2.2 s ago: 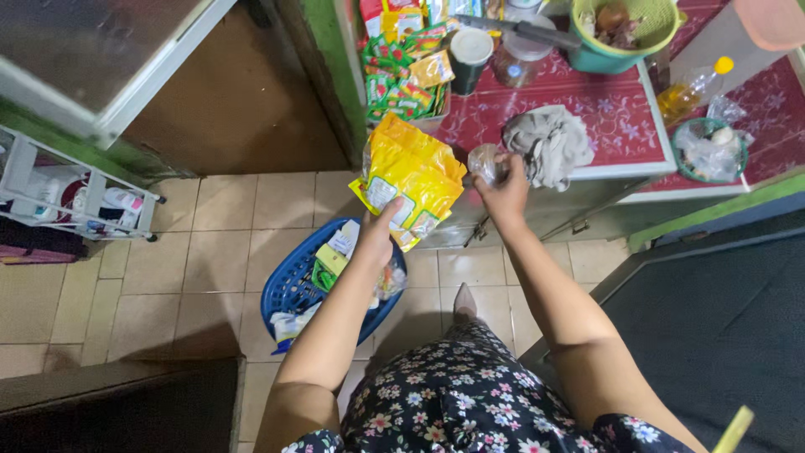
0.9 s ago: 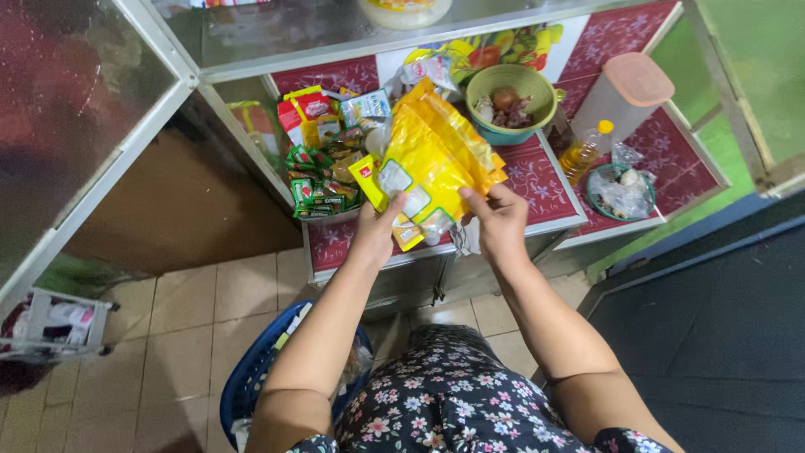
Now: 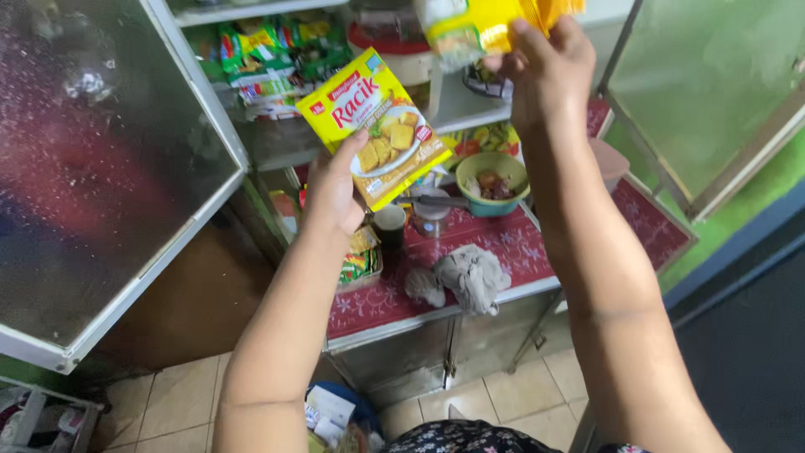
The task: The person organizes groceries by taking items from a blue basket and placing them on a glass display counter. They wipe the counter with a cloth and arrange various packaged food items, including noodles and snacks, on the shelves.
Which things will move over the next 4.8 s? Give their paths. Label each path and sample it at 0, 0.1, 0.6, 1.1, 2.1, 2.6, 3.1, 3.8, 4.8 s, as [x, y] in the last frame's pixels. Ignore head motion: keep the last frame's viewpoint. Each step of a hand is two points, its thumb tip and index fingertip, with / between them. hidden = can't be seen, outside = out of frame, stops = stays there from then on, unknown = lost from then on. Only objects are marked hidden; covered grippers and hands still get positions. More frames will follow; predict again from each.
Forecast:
bunch of yellow packets: [491, 23] outside hidden hidden hidden hidden hidden hidden hidden
yellow Racik seasoning packet: [375, 128] [377, 89] [375, 53] [386, 51] [406, 142] [365, 157] [332, 171] [341, 166] [341, 166]
small knotted clear plastic bag: [425, 286] [425, 286] [425, 286] [425, 286] [425, 286] [425, 286] [425, 286] [419, 285] [409, 291]
left hand: [362, 133]/[362, 116] [362, 104]/[357, 89] [354, 62]/[345, 54] [365, 69]/[362, 60] [387, 189]/[379, 175] [346, 229]/[342, 218] [349, 245]/[348, 237] [391, 269]/[392, 262] [391, 271]/[401, 274]
right hand: [522, 25]/[524, 12] outside outside unknown

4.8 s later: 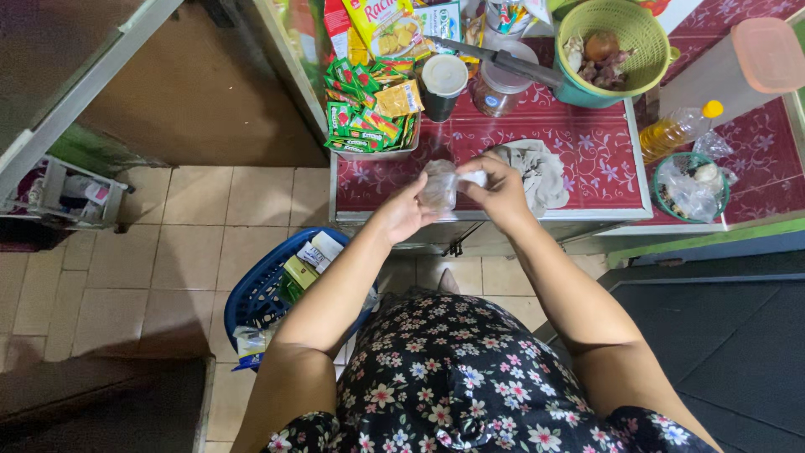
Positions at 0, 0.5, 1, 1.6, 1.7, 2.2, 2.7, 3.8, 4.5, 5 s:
small knotted clear plastic bag: [441, 187] [422, 177] [436, 187] [419, 174] [420, 174] [445, 165] [474, 148] hidden hidden hidden
grey cloth: [536, 175] [506, 177] [479, 151] [493, 165] [497, 163] [527, 167] stops
left hand: [425, 177]/[437, 180] [417, 175]/[424, 161] [421, 170]/[440, 173] [412, 172]/[423, 160] [418, 177]/[425, 158] [438, 177]/[434, 142] [458, 150]/[467, 131] unknown
right hand: [464, 184]/[462, 169] [503, 179]/[511, 145] [481, 166]/[478, 124] [499, 174]/[495, 135] [489, 177]/[490, 136] [480, 168]/[480, 139] [503, 195]/[502, 153] unknown

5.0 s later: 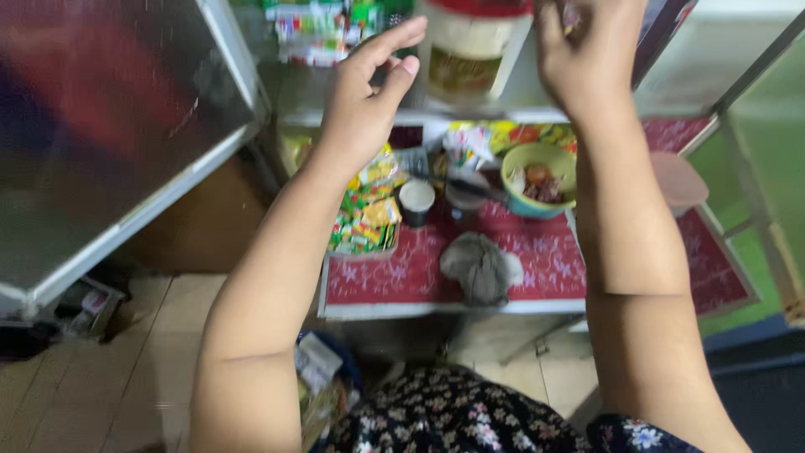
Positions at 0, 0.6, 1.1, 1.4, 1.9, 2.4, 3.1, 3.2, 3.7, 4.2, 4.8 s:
pack of bamboo skewers: hidden [304, 436] [304, 436] [304, 436] [304, 436] [291, 451] outside outside outside outside [349, 357]
left hand: [413, 66]/[419, 22] [338, 283]/[350, 265] [269, 379]/[276, 366] [243, 421]/[250, 409] outside/[239, 448] outside outside outside outside outside/[247, 452] [313, 384]/[311, 361]

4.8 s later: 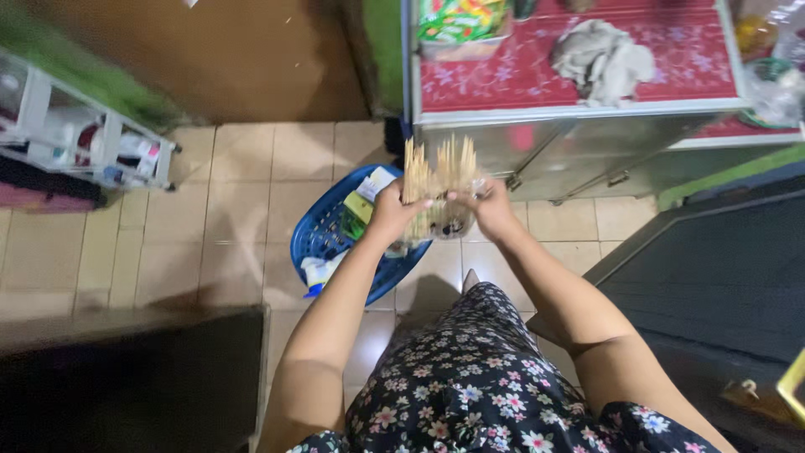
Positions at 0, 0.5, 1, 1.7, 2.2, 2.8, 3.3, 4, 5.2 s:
pack of bamboo skewers: [439, 186] [515, 89] [495, 92] [515, 93] [527, 95] [517, 91] [506, 99] [493, 109] [561, 64]
left hand: [429, 204]/[422, 182] [509, 100]/[503, 81] [506, 83]/[498, 70] [526, 61]/[523, 54] [525, 40]/[528, 41] [512, 62]/[513, 57] [497, 74]/[498, 58] [491, 79]/[497, 53] [520, 56]/[513, 16]
right hand: [451, 198]/[450, 182] [553, 93]/[561, 63] [555, 75]/[563, 41] [594, 28]/[577, 38] [620, 4]/[609, 14] [625, 2]/outside [584, 19]/[591, 3] [542, 87]/[541, 63] outside

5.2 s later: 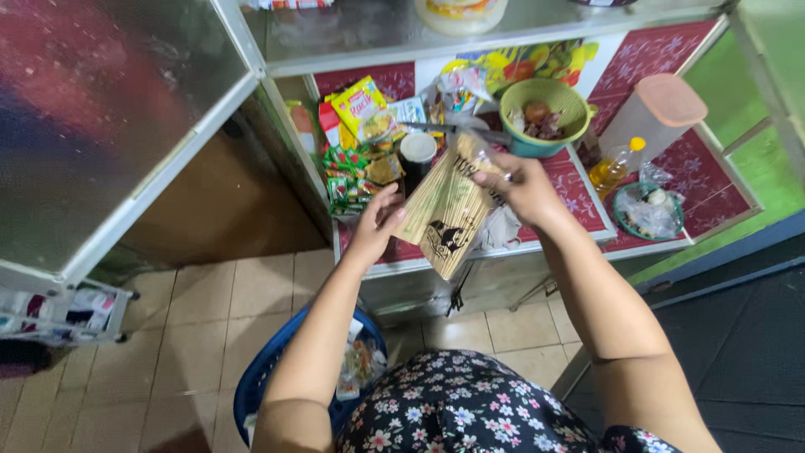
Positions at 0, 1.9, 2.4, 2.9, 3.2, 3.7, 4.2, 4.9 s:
left hand: [404, 211]/[397, 184] outside outside outside outside [385, 180]/[397, 155] [307, 323]/[313, 309] [278, 414]/[279, 405]

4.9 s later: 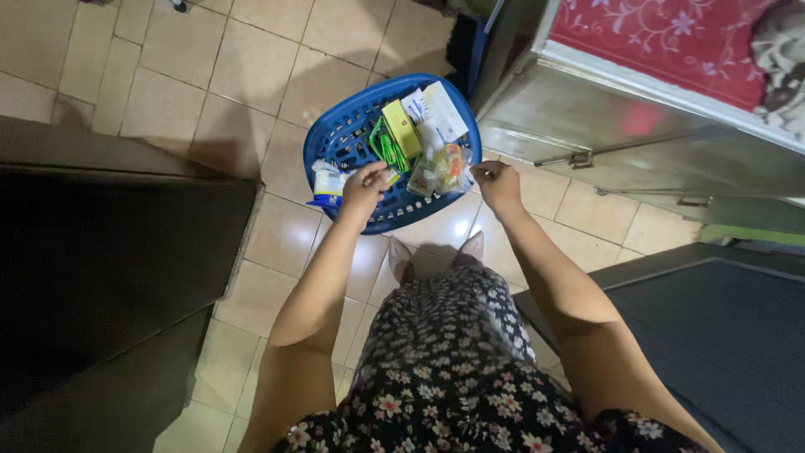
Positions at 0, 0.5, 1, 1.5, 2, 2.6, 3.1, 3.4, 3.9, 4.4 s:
grey cloth: [781, 65] [781, 65] [781, 65] [781, 65] [781, 65] [781, 65] [781, 65] [781, 65] [801, 64] outside
yellow and orange box: [401, 128] [401, 128] [381, 141] [384, 137] [372, 136] [500, 102] [618, 86] [650, 26] [689, 15] [740, 87]
white box: [443, 113] [443, 113] [425, 125] [431, 123] [435, 127] [680, 128] outside outside outside outside
left hand: [385, 177]/[386, 167] [403, 158]/[389, 142] [403, 149]/[366, 125] [403, 142]/[376, 144] [386, 139]/[366, 144] [525, 132]/[514, 119] [717, 94]/[729, 105] [781, 36]/[791, 36] outside outside
right hand: [475, 173]/[475, 169] [442, 152]/[449, 142] [431, 145]/[445, 123] [438, 148]/[451, 127] [441, 162]/[456, 137] [621, 170]/[664, 150] [774, 105]/outside outside outside outside

